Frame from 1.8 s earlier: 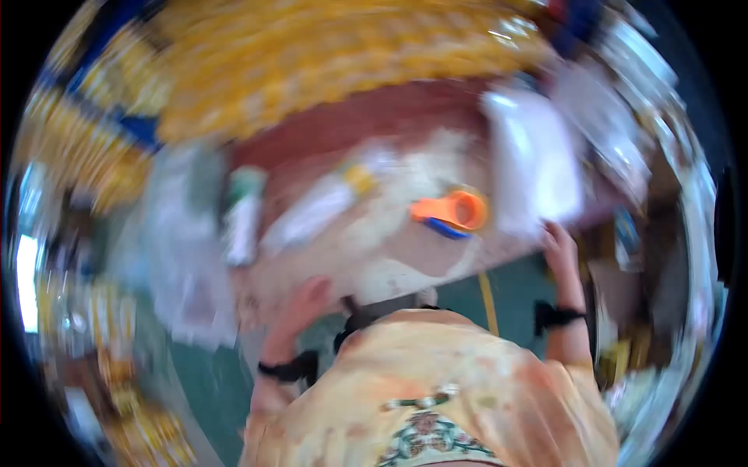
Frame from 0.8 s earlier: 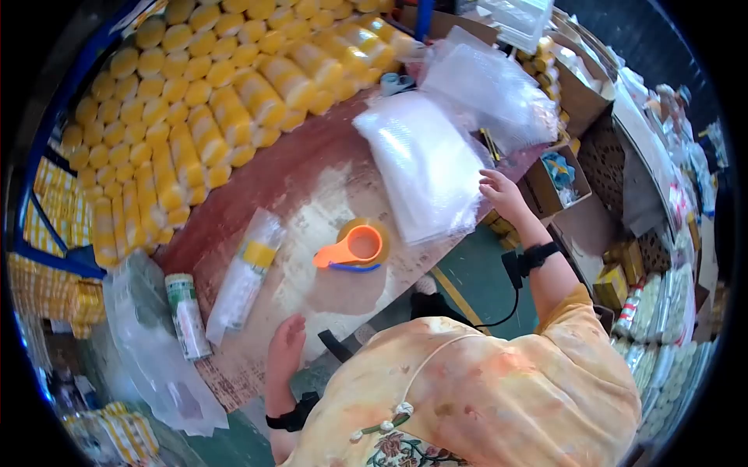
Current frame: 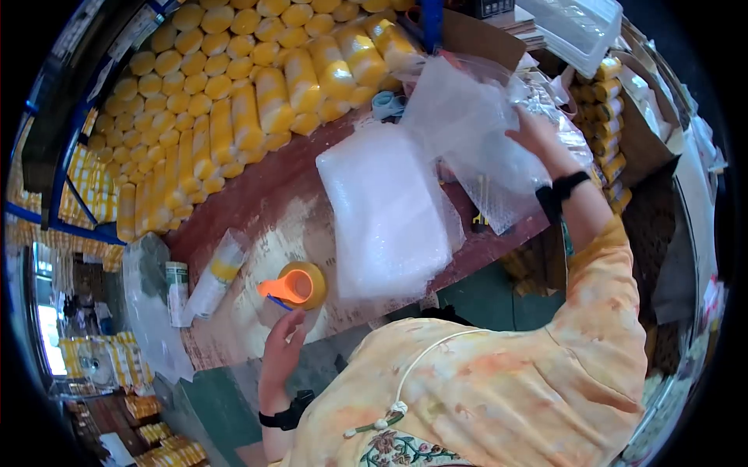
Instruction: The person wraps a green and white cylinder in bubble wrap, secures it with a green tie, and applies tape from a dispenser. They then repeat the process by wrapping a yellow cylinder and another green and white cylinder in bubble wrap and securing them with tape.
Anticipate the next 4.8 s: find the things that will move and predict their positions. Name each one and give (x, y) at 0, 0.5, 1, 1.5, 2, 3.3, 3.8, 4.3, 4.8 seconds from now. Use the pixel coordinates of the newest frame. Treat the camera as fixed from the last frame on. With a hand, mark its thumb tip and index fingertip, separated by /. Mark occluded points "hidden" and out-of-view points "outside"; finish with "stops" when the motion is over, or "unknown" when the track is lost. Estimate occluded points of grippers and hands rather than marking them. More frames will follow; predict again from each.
stack of bubble wrap sheets: (383, 212) (383, 212) (383, 212) (382, 207) (362, 224) (362, 224) (362, 224) (386, 219) (401, 206)
loose bubble wrap sheets: (473, 140) (433, 181) (385, 206) hidden hidden hidden hidden hidden hidden
left hand: (303, 331)/(301, 311) (404, 268)/(406, 239) (361, 259)/(355, 239) (374, 235)/(350, 207) (381, 242)/(350, 215) (320, 295)/(304, 276) (345, 259)/(327, 229) (350, 240)/(331, 227) (373, 237)/(351, 212)
right hand: (510, 134)/(515, 108) (418, 169)/(419, 153) (353, 221)/(353, 197) (414, 244)/(428, 204) (377, 219)/(362, 184) (392, 235)/(380, 200) (363, 259)/(355, 225) (414, 233)/(440, 204) (431, 224)/(449, 183)

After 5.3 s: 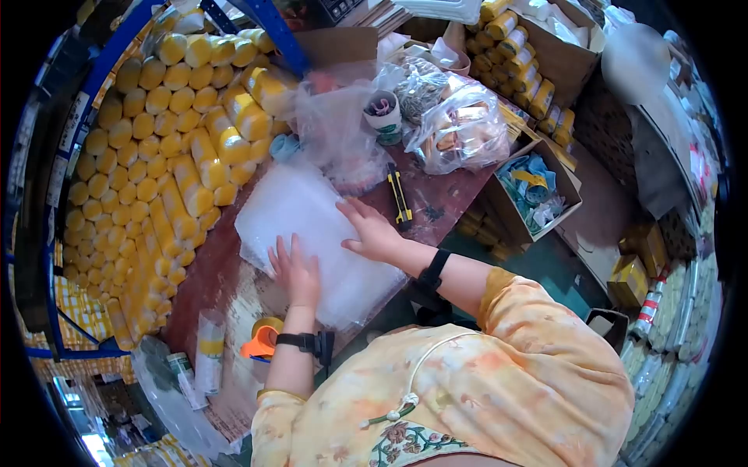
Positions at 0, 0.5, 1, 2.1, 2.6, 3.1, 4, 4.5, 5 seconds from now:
left hand: (320, 259)/(300, 237) (324, 257)/(304, 236) (310, 300)/(291, 281) (277, 314)/(261, 293) (303, 240)/(279, 217) (291, 266)/(272, 253) (298, 268)/(264, 252) (299, 264)/(264, 259) (302, 271)/(302, 250)
right hand: (346, 245)/(340, 205) (302, 244)/(282, 226) (298, 245)/(282, 222) (361, 202)/(358, 168) (416, 134)/(414, 117) (365, 202)/(358, 178) (349, 251)/(343, 225) (333, 252)/(334, 224) (479, 216)/(477, 212)

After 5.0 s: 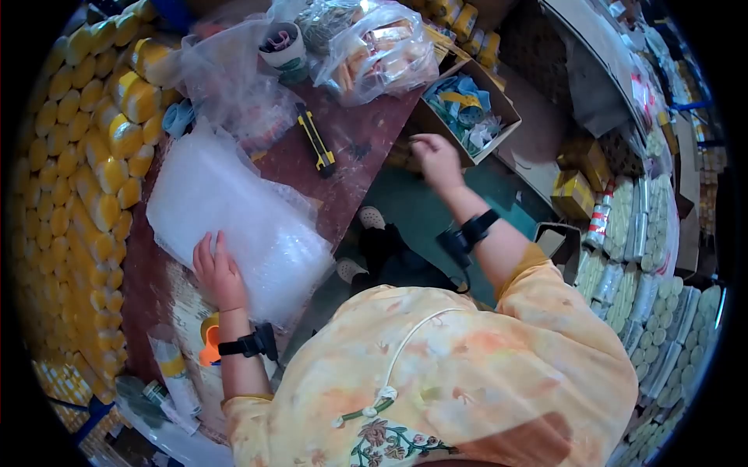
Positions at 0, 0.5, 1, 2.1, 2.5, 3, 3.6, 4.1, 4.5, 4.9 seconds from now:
stack of bubble wrap sheets: (237, 228) (237, 228) (237, 228) (237, 228) (223, 221) (221, 224) (221, 200) (223, 208) (220, 213) (204, 244)
green plastic tie: hidden hidden (474, 29) (195, 149) (247, 136) hidden hidden hidden hidden hidden
left hand: (225, 256)/(218, 233) (231, 251)/(223, 241) (240, 246)/(227, 231) (216, 272)/(205, 262) (201, 247)/(180, 252) (198, 259)/(194, 253) (198, 320)/(172, 283) (197, 324)/(193, 270) (200, 323)/(188, 273) (195, 287)/(191, 272)
right hand: (414, 145)/(411, 141) (443, 108)/(443, 108) (499, 10)/(490, 16) (191, 138)/(196, 136) (251, 167)/(248, 177) (230, 183)/(224, 192) (238, 168)/(234, 176) (238, 162)/(234, 169) (238, 161)/(235, 167) (248, 177)/(247, 176)

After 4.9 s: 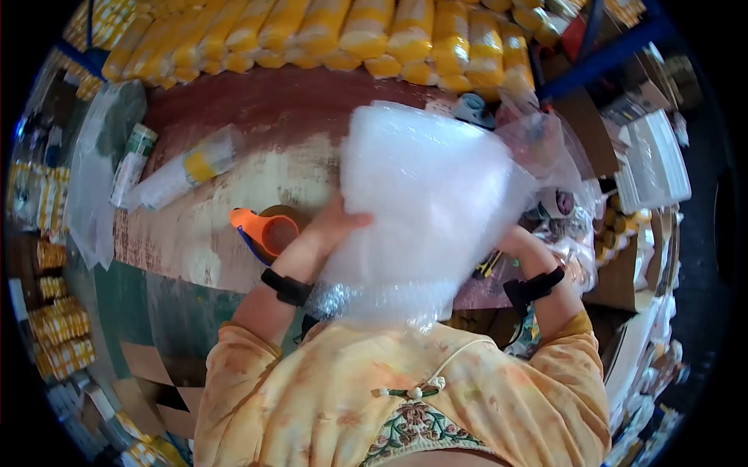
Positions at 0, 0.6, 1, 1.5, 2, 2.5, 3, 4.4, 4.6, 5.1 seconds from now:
stack of bubble wrap sheets: (421, 216) (405, 211) (408, 206) (415, 215) stops
green plastic tie: hidden (499, 231) (324, 180) (339, 204) (457, 214) (438, 219) (432, 222) (434, 233) (430, 239) (434, 219)
left hand: (375, 219)/(367, 193) (349, 192)/(354, 185) (310, 175)/(316, 160) (326, 166)/(340, 168) (458, 218)/(468, 203) (431, 211)/(431, 207) (422, 203)/(430, 203) (418, 231)/(433, 229) (422, 237)/(435, 235) (411, 213)/(408, 210)
right hand: (477, 230)/(470, 224) (526, 223)/(522, 236) (523, 220)/(519, 231) (514, 210)/(501, 202) (440, 217)/(433, 208) (442, 215)/(436, 220) (442, 222)/(443, 217) (439, 233)/(440, 226) (432, 237)/(432, 232) (460, 215)/(453, 223)

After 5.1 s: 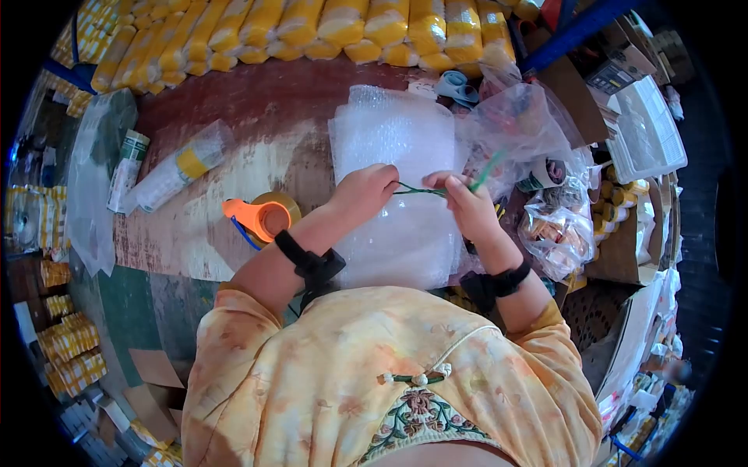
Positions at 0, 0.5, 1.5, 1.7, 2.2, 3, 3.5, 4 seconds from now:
stack of bubble wrap sheets: (395, 187) (395, 187) (395, 187) (395, 187) (407, 181) (418, 184) stops
green plastic tie: (418, 190) (411, 191) (421, 184) (415, 184) (435, 182) stops
left hand: (395, 186)/(393, 183) (403, 196)/(404, 193) (410, 183)/(414, 180) (396, 175)/(401, 165) (363, 218)/(368, 180) (360, 218)/(341, 180) (366, 245)/(346, 203) (183, 247)/(167, 227)
right hand: (443, 184)/(438, 193) (419, 191)/(411, 189) (428, 184)/(437, 183) (437, 201)/(445, 196) (453, 206)/(470, 182) (467, 232)/(476, 210) (494, 238)/(501, 222) (305, 269)/(301, 253)

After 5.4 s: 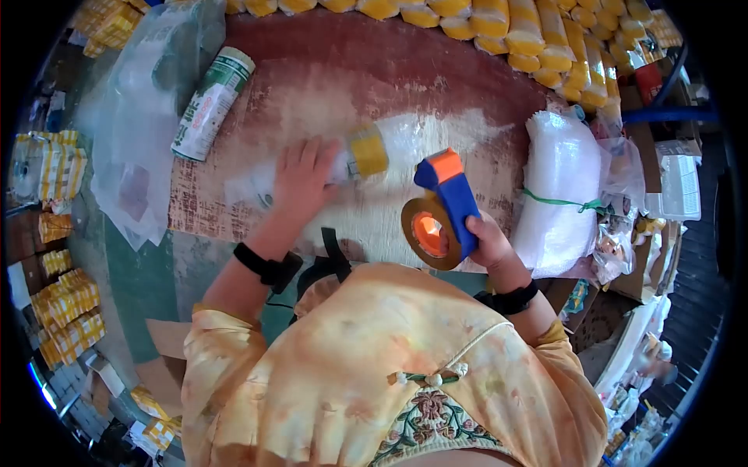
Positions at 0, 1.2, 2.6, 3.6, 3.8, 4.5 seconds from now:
orange and blue tape dispenser: (442, 212) (395, 171) (384, 211) (387, 247) (396, 248) (400, 253)
bubble-wrapped cylinder with yellow tape band: (333, 163) (290, 164) (310, 171) (321, 171) (326, 176) (335, 201)
left hand: (331, 186)/(335, 139) (321, 185)/(332, 157) (329, 201)/(358, 159) (335, 194)/(365, 153) (336, 196)/(365, 155) (340, 212)/(367, 171)
right hand: (470, 217)/(442, 211) (407, 174)/(401, 171) (393, 212)/(390, 218) (390, 222)/(384, 237) (391, 223)/(391, 236) (389, 223)/(390, 236)

